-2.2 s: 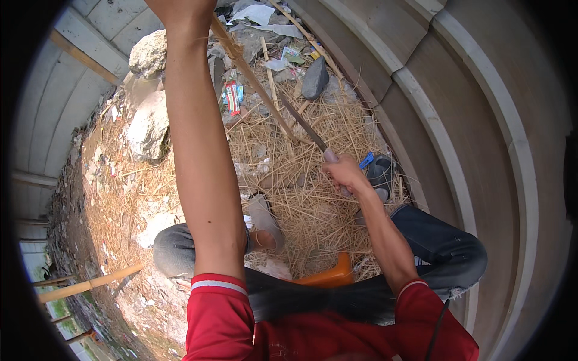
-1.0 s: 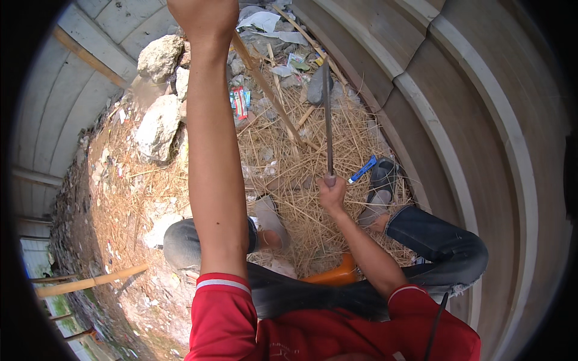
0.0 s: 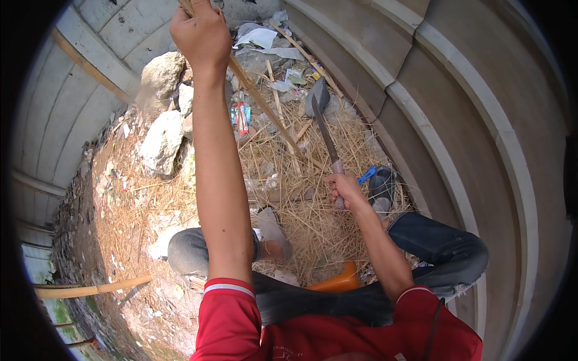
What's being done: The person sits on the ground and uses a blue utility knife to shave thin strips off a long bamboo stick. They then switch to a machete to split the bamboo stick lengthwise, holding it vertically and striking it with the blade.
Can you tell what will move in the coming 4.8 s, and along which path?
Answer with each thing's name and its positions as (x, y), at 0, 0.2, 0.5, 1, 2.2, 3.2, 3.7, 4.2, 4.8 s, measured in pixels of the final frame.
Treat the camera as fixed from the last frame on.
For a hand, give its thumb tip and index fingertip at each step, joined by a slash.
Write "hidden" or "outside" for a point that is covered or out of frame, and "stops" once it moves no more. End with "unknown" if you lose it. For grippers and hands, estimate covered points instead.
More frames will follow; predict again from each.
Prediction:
long bamboo slat: (247, 82) (243, 89) (254, 84) (253, 78) (273, 50) (268, 47) (247, 48) (244, 53) (223, 79)
machete with brown handle: (328, 141) (381, 53) (312, 152) (431, 8) (525, 69) (331, 153) (560, 160) (426, 135) (350, 171)
left hand: outside/(208, 11) outside/(198, 16) outside/(214, 9) outside unknown
right hand: (330, 170)/(330, 182) (395, 95)/(364, 116) (336, 190)/(331, 202) (442, 52)/(392, 81) (538, 143)/(477, 167) (354, 178)/(352, 208) (533, 188)/(473, 172) (411, 176)/(407, 194) (347, 219)/(350, 225)

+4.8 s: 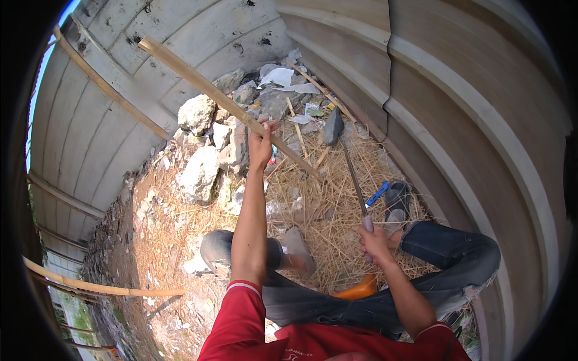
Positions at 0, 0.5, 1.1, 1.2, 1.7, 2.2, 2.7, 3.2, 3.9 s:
long bamboo slat: (244, 117) (266, 82) (295, 67) (296, 66) (292, 65) (284, 61) (270, 30) (267, 36) (251, 129)
machete with brown handle: (357, 185) (355, 184) (264, 6) (270, 6) (271, 2) (257, 5) (241, 5) (230, 18) (371, 196)
left hand: (267, 124)/(267, 119) (272, 79)/(270, 69) (296, 70)/(294, 61) (299, 71)/(296, 63) (294, 73)/(293, 64) (289, 74)/(290, 67) (299, 80)/(301, 73) (294, 81)/(296, 74) (229, 83)/(225, 76)
right hand: (357, 228)/(361, 234) (358, 222)/(362, 235) (273, 45)/(291, 91) (277, 43)/(293, 89) (276, 40)/(290, 83) (263, 43)/(276, 86) (238, 51)/(254, 82) (229, 64)/(244, 94) (367, 239)/(369, 241)

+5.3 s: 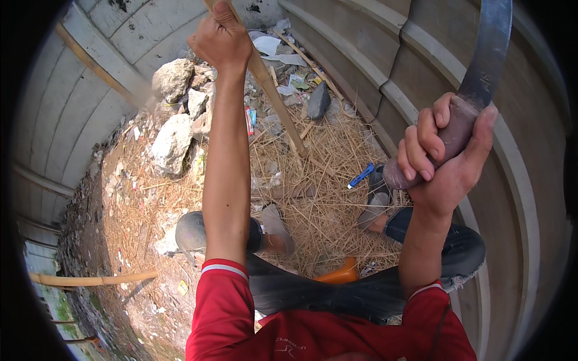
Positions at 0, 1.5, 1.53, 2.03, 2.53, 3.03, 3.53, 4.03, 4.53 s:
long bamboo slat: (260, 74) (271, 73) (272, 77) (238, 80) (226, 88) (248, 107) (233, 117) (226, 144) (251, 149)
machete with brown handle: (486, 68) (314, 148) (314, 166) (364, 107) (333, 150) (346, 136) (331, 143) (325, 159) (338, 145)
left hand: (230, 1)/(236, 21) (226, 0)/(240, 23) (223, 2)/(237, 24) (186, 28)/(191, 38) (132, 35)/(170, 44) (168, 14)/(188, 40) (162, 60)/(169, 62) (169, 127)/(199, 118) (189, 119)/(223, 125)
right hand: (489, 117)/(434, 129) (322, 183)/(320, 195) (321, 190)/(320, 203) (331, 150)/(318, 160) (325, 182)/(325, 191) (330, 189)/(322, 199) (330, 177)/(322, 194) (326, 192)/(320, 209) (341, 179)/(332, 199)

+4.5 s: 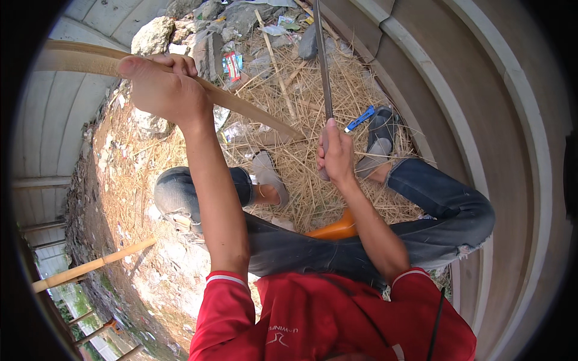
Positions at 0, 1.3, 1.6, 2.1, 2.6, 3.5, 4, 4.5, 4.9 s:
long bamboo slat: (206, 90) (220, 91) (203, 93) (218, 99) (217, 94) (182, 97) (180, 75) (225, 64) (253, 52)
machete with brown handle: (326, 81) (373, 89) (312, 110) (430, 105) (547, 163) (472, 109) (312, 108) (394, 150) (373, 152)
left hand: (120, 70)/(172, 69) (142, 57)/(191, 65) (129, 61)/(172, 70) (111, 69)/(145, 71) (113, 63)/(160, 61) (132, 66)/(173, 66) (123, 67)/(165, 64) (181, 46)/(228, 61) (209, 0)/(248, 26)
right hand: (332, 121)/(323, 144) (347, 146)/(324, 161) (328, 145)/(325, 169) (431, 122)/(416, 149) (521, 188)/(508, 197) (459, 172)/(464, 187) (343, 161)/(356, 164) (393, 191)/(393, 202) (374, 194)/(369, 210)

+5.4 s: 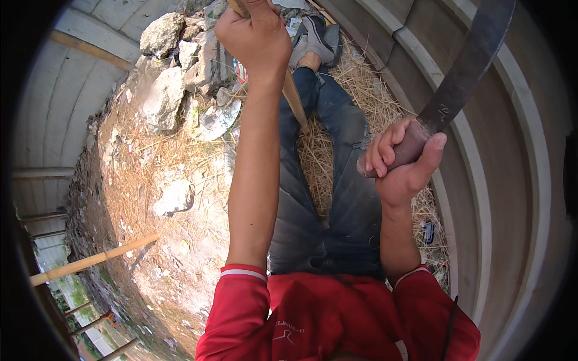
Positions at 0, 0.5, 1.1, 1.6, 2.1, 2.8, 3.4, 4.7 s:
long bamboo slat: (275, 63) (260, 60) (259, 67) (251, 39) (246, 33) (257, 51) (261, 42) (289, 48)
machete with brown handle: (449, 97) (421, 112) (441, 116) (394, 109) (366, 127) (532, 161) (537, 159) (317, 147)
left hand: outside/(267, 11) outside/(244, 19) outside/(249, 19) outside outside unknown
right hand: (434, 140)/(390, 147) (397, 156)/(357, 180) (408, 158)/(366, 171) (392, 158)/(366, 183) (377, 180)/(356, 206) (488, 198)/(422, 181) (511, 197)/(451, 182) (328, 188)/(325, 204)

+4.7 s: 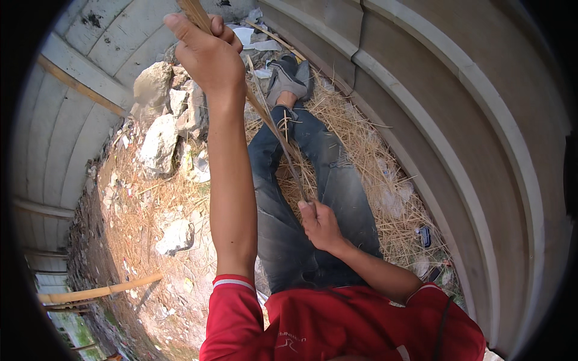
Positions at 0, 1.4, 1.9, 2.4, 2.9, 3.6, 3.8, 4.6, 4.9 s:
long bamboo slat: (247, 90) hidden (171, 135) (225, 94) (214, 111) (206, 119) (213, 123) (218, 160) (241, 169)
machete with brown handle: (293, 170) (290, 154) (369, 114) (333, 150) (316, 179) (354, 169) (386, 171) (390, 192) (390, 192)
right hand: (307, 203)/(308, 219) (299, 182)/(301, 202) (378, 151)/(369, 182) (347, 186)/(344, 208) (326, 211)/(326, 230) (359, 206)/(360, 214) (393, 198)/(401, 203) (369, 229)/(371, 223) (371, 204)/(372, 201)

